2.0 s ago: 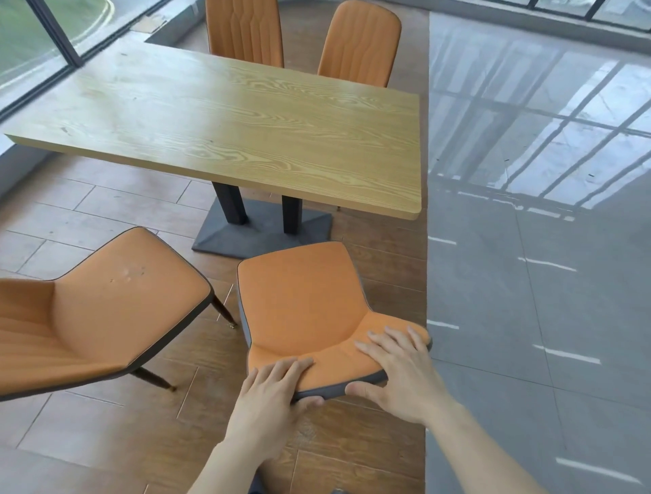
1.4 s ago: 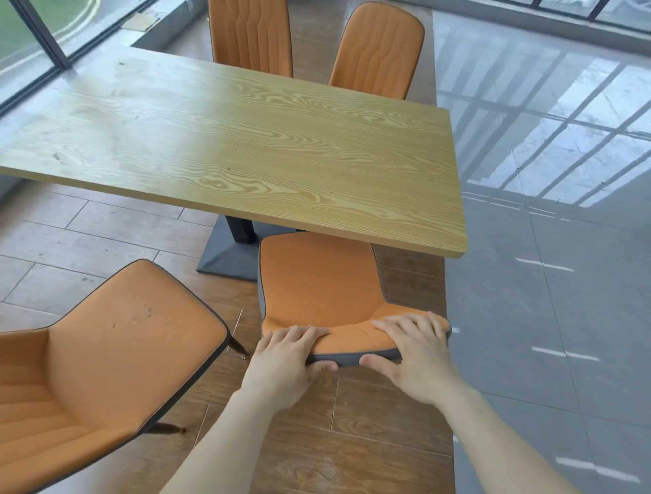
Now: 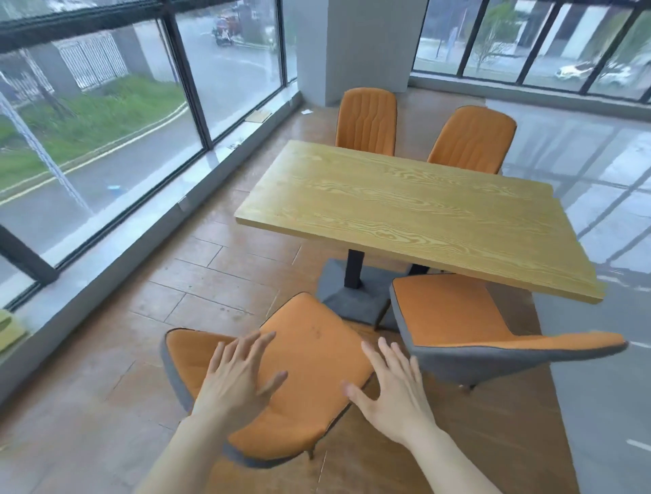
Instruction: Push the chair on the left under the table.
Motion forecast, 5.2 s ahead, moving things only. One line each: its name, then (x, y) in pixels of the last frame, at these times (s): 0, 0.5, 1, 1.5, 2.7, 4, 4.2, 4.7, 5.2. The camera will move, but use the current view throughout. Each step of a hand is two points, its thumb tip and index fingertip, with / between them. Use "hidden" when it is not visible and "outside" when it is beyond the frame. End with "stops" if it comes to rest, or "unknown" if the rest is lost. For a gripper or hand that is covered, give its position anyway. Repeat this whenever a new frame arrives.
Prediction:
orange padded chair with stained seat: (280, 377) (280, 377) (291, 375) (289, 357) (311, 291) hidden hidden hidden hidden
left hand: (284, 368)/(273, 329) (176, 400)/(183, 345) (170, 393)/(201, 352) (184, 376)/(195, 350) (258, 266)/(271, 254) (216, 46)/(215, 39) (230, 36)/(230, 30) (279, 21)/(282, 15) (343, 9)/(349, 5)
right hand: (345, 381)/(364, 338) (182, 420)/(232, 376) (178, 403)/(243, 395) (193, 389)/(245, 380) (270, 267)/(310, 268) (226, 52)/(246, 48) (241, 43)/(258, 38) (286, 28)/(302, 26) (349, 15)/(366, 14)

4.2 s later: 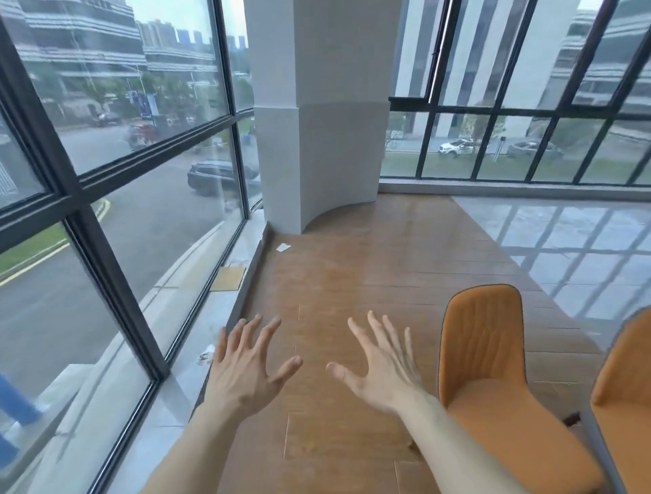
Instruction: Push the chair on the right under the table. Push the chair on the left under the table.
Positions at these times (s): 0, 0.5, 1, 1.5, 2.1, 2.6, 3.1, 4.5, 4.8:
orange padded chair with grey back: (498, 392) (498, 392) (498, 392) (498, 392) (498, 392) (499, 372) (509, 400) (533, 483) (533, 483)
left hand: (298, 355)/(277, 311) (335, 224)/(327, 207) (406, 176)/(404, 166) (504, 199)/(519, 192) (508, 250)/(540, 268) (488, 273)/(502, 297) (501, 287)/(512, 312) (641, 312)/outside outside
right hand: (330, 362)/(353, 314) (351, 235)/(371, 221) (420, 185)/(441, 179) (515, 212)/(549, 220) (496, 270)/(512, 298) (483, 275)/(483, 305) (495, 294)/(491, 319) (618, 305)/(624, 344) outside

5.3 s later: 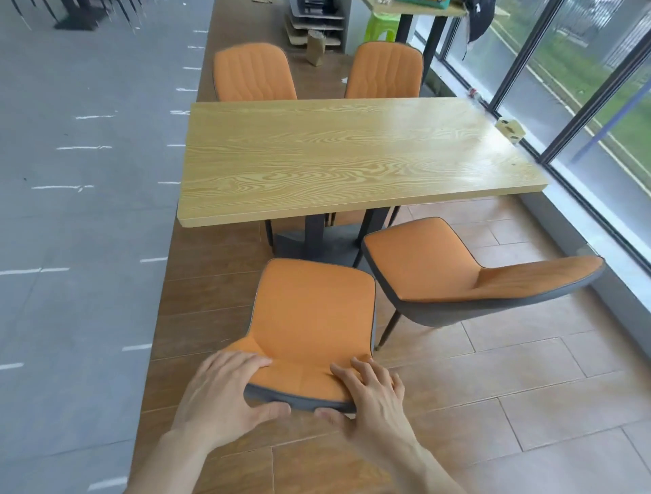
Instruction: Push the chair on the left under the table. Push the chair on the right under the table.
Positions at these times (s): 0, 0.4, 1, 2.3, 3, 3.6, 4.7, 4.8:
orange padded chair with grey back: (448, 275) (448, 275) (448, 275) (446, 276) (437, 286) (438, 290) stops
orange padded chair with grey back: (307, 331) (303, 315) (298, 287) stops
left hand: (293, 407)/(275, 354) (295, 368)/(273, 333) (292, 303)/(270, 286) (577, 284)/(532, 253) (557, 306)/(528, 282) (564, 306)/(524, 287) (555, 307)/(524, 287) (551, 312)/(523, 285)
right hand: (314, 411)/(331, 365) (315, 369)/(326, 339) (310, 305)/(319, 291) (603, 289)/(558, 250) (565, 302)/(555, 283) (558, 309)/(554, 296) stops

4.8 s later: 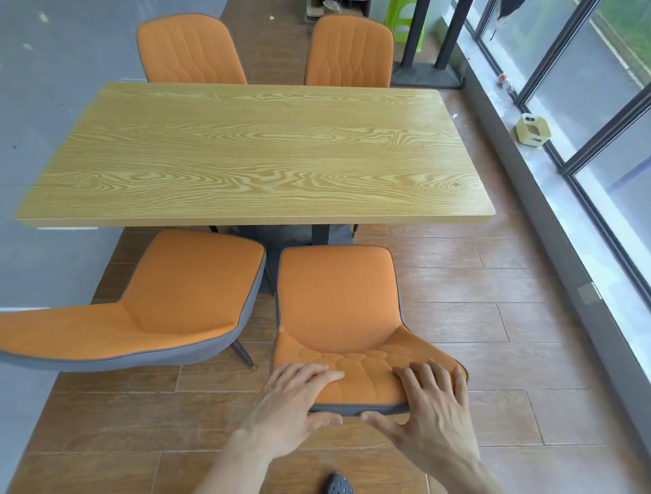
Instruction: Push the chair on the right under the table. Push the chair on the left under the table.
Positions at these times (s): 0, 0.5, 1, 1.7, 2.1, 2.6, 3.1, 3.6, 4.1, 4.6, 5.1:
orange padded chair with grey back: (346, 328) (333, 285) stops
orange padded chair with grey back: (168, 303) (168, 303) (168, 303) (134, 313) (122, 316) (100, 281) stops
left hand: (345, 418)/(343, 366) (149, 379)/(144, 320) outside outside outside/(1, 353) outside outside outside outside outside outside
right hand: (362, 412)/(399, 384) (228, 394)/(284, 335) outside/(74, 316) outside/(80, 352) outside/(83, 358) outside outside outside outside outside outside

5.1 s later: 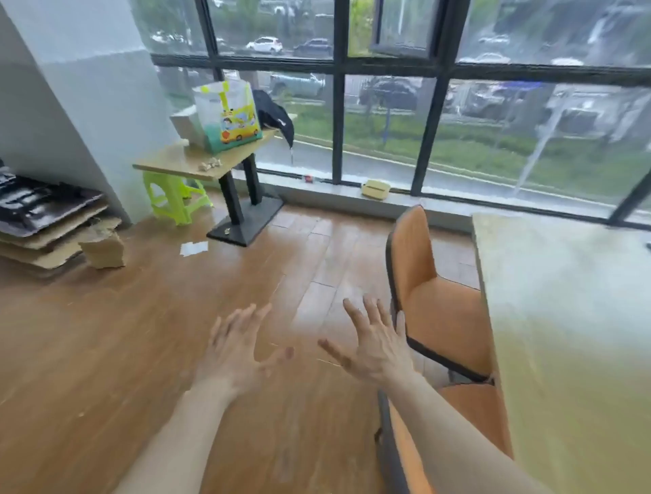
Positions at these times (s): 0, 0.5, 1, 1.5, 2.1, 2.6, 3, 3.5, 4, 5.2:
orange padded chair with grey back: (453, 428) (453, 428) (453, 428) (435, 434) (409, 417) (412, 428) (413, 436) (416, 445) stops
orange padded chair with stained seat: (437, 300) (437, 300) (437, 300) (437, 300) (437, 300) (437, 300) (437, 300) (437, 300) (437, 300) (412, 267)
left hand: (290, 343)/(267, 299) (407, 322)/(421, 290) (396, 411)/(435, 396) (388, 415)/(412, 412) (344, 359)/(375, 365) (344, 362)/(370, 368) (343, 360)/(382, 368) (383, 277)/(413, 273) (393, 210)/(416, 215) (377, 225)/(390, 230)
right hand: (321, 337)/(348, 296) (449, 348)/(507, 355) (395, 426)/(451, 467) (389, 427)/(426, 469) (347, 371)/(370, 418) (349, 374)/(373, 421) (346, 369)/(378, 419) (378, 312)/(410, 346) (384, 220)/(407, 243) (377, 226)/(394, 252)

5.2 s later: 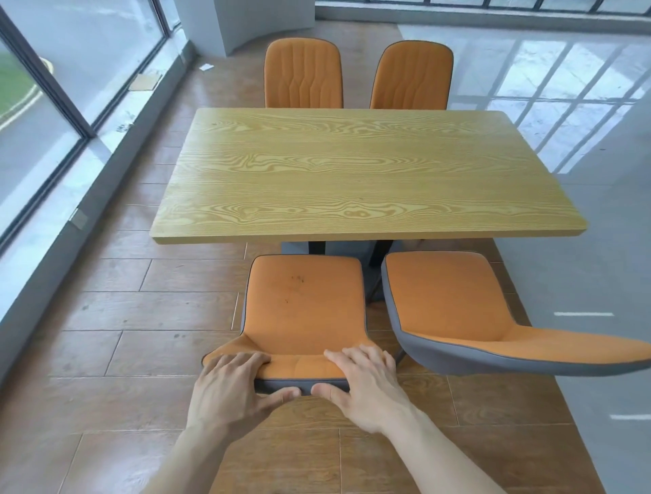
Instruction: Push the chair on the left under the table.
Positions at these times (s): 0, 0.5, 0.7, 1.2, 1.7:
orange padded chair with stained seat: (303, 324) (294, 316) (290, 316) (291, 318) (285, 320)
left hand: (299, 391)/(270, 363) (284, 378)/(258, 354) (281, 379)/(251, 363) (291, 384)/(262, 363) (289, 382)/(262, 324)
right hand: (317, 385)/(326, 348) (300, 373)/(312, 343) (298, 373)/(310, 343) (309, 379)/(320, 343) (306, 378)/(334, 332)

